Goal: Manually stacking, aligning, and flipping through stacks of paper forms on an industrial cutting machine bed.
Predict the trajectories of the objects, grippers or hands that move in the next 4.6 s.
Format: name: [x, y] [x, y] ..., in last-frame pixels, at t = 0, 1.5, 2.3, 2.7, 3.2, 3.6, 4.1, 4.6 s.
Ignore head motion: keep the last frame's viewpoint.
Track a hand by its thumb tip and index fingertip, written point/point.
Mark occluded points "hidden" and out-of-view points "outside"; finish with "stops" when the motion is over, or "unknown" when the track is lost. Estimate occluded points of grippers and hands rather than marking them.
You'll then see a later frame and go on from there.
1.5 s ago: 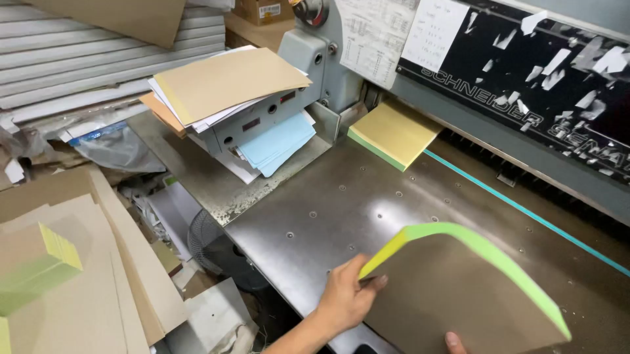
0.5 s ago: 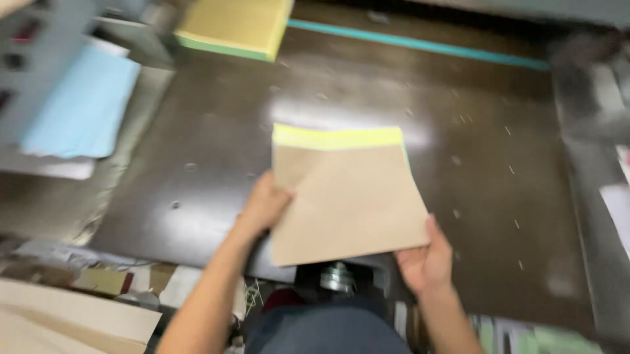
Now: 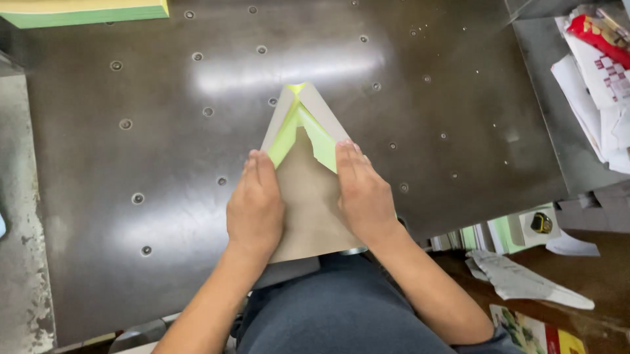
paper stack with brown cover and yellow-green edges: [307, 187] [334, 164] [285, 162] [311, 155] [340, 99] [334, 120] [366, 120] [364, 152]
left hand: [258, 172]/[252, 154] [251, 182]/[232, 155] [250, 192]/[253, 180] [254, 231]/[258, 229] [259, 109]/[244, 75] [261, 134]/[244, 100] [283, 156]/[266, 121] [283, 184]/[263, 146]
right hand: [360, 157]/[361, 133] [404, 169]/[413, 146] [404, 116]/[374, 118] [363, 136]/[369, 114] [412, 127]/[445, 92] [391, 144]/[411, 106] [395, 149]/[405, 122] [391, 177]/[402, 143]

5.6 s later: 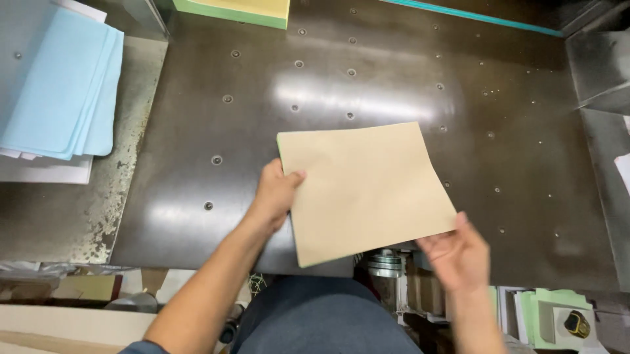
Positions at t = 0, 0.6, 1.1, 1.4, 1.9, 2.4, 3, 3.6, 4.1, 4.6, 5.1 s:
paper stack with brown cover and yellow-green edges: [362, 192] [385, 134] [390, 158] [397, 167] [395, 162] [372, 186] [316, 262] [304, 108] outside outside outside
left hand: [305, 167]/[309, 159] [294, 138]/[291, 114] [310, 162]/[302, 137] [314, 172]/[306, 140] [307, 167]/[306, 149] [314, 226]/[294, 212] [295, 307]/[285, 283] [265, 141]/[256, 112] outside outside outside
right hand: [452, 210]/[429, 200] [453, 161]/[466, 137] [450, 179]/[457, 159] [447, 191]/[456, 172] [446, 198]/[447, 179] [416, 216]/[411, 195] [408, 297]/[396, 276] [374, 159]/[368, 141] outside outside outside

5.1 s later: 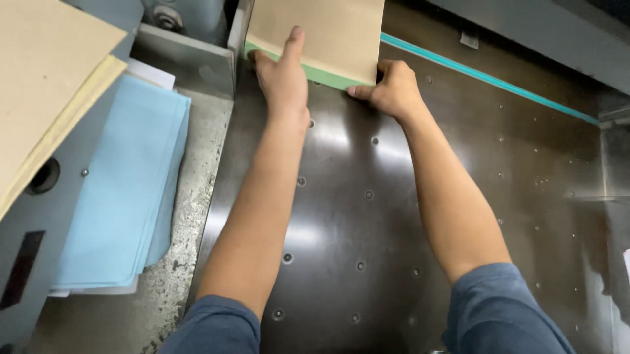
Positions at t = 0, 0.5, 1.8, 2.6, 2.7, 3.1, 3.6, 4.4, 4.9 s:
paper stack with brown cover and yellow-green edges: [320, 31] [311, 26] [299, 26] hidden hidden hidden hidden hidden hidden
left hand: [298, 35]/[268, 49] [328, 62]/[264, 55] [389, 96]/[326, 74] unknown
right hand: [351, 99]/[367, 84] [374, 31]/[365, 49] [358, 42]/[354, 52] outside outside outside outside outside outside

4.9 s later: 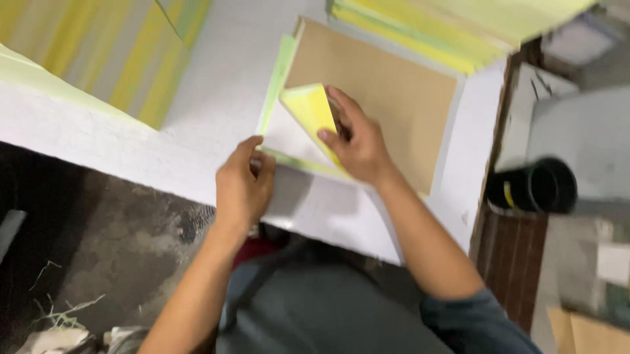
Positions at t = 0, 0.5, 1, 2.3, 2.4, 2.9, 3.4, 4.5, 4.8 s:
paper stack with brown cover and yellow-green edges: [374, 108] [382, 99] [378, 83] [205, 259] [189, 278] [86, 314] outside outside outside
left hand: [271, 160]/[261, 140] [274, 167]/[264, 141] [287, 155]/[274, 136] outside outside outside outside outside outside
right hand: [319, 132]/[323, 106] [311, 172]/[300, 139] [307, 153]/[289, 126] outside outside outside outside outside outside

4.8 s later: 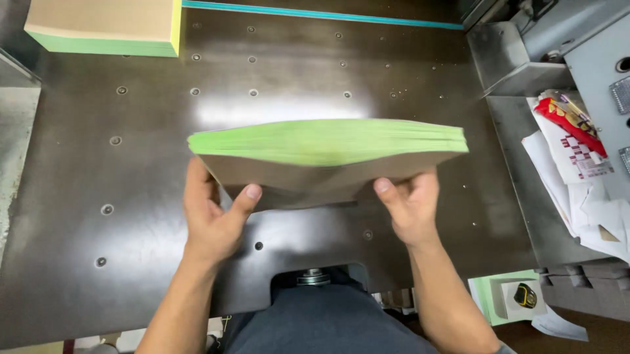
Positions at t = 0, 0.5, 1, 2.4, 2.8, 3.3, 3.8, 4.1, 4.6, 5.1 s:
paper stack with brown cover and yellow-green edges: [325, 165] [324, 144] [307, 203] [328, 205] [327, 199] [339, 176] [299, 194] [282, 202] [300, 144] [292, 191]
left hand: [254, 182]/[237, 158] [249, 171]/[237, 142] [261, 179]/[251, 168] [270, 231]/[258, 206] [268, 232]/[238, 202] [286, 171]/[283, 161] [243, 210]/[231, 211] [214, 205]/[205, 200] [213, 193]/[201, 182] [216, 222]/[192, 195]
right hand: [382, 176]/[398, 141] [386, 178]/[383, 162] [348, 171]/[348, 152] [375, 207]/[378, 180] [373, 207]/[377, 174] [343, 210]/[337, 199] [330, 226]/[318, 216] [376, 180]/[350, 181] [367, 169]/[369, 151] [367, 183]/[372, 155]

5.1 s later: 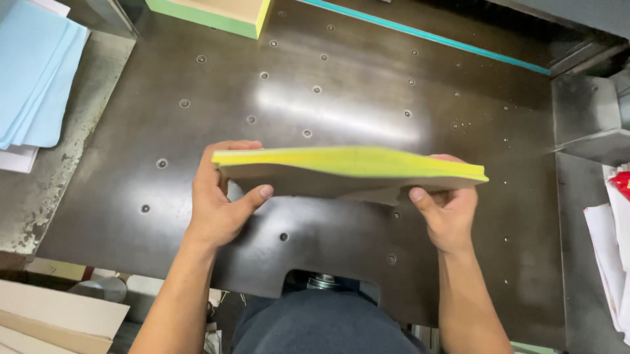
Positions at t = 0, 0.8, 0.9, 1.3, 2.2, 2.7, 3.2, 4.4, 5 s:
paper stack with brown cover and yellow-green edges: [346, 175] [362, 181] [355, 189] [346, 197] [360, 191] [399, 167] [384, 179] [331, 194] [319, 208]
left hand: [271, 183]/[256, 152] [284, 186]/[273, 165] [281, 193]/[264, 164] [273, 205]/[264, 187] [386, 199]/[398, 175] [326, 188]/[320, 170] [306, 194]/[302, 172] [297, 253]/[297, 229] [309, 272]/[308, 260]
right hand: [420, 189]/[431, 163] [424, 199]/[435, 179] [419, 206]/[433, 184] [406, 214]/[419, 196] [405, 211]/[417, 193] [450, 196]/[455, 163] [411, 202]/[416, 192] [365, 218]/[363, 201] [360, 212]/[358, 197]

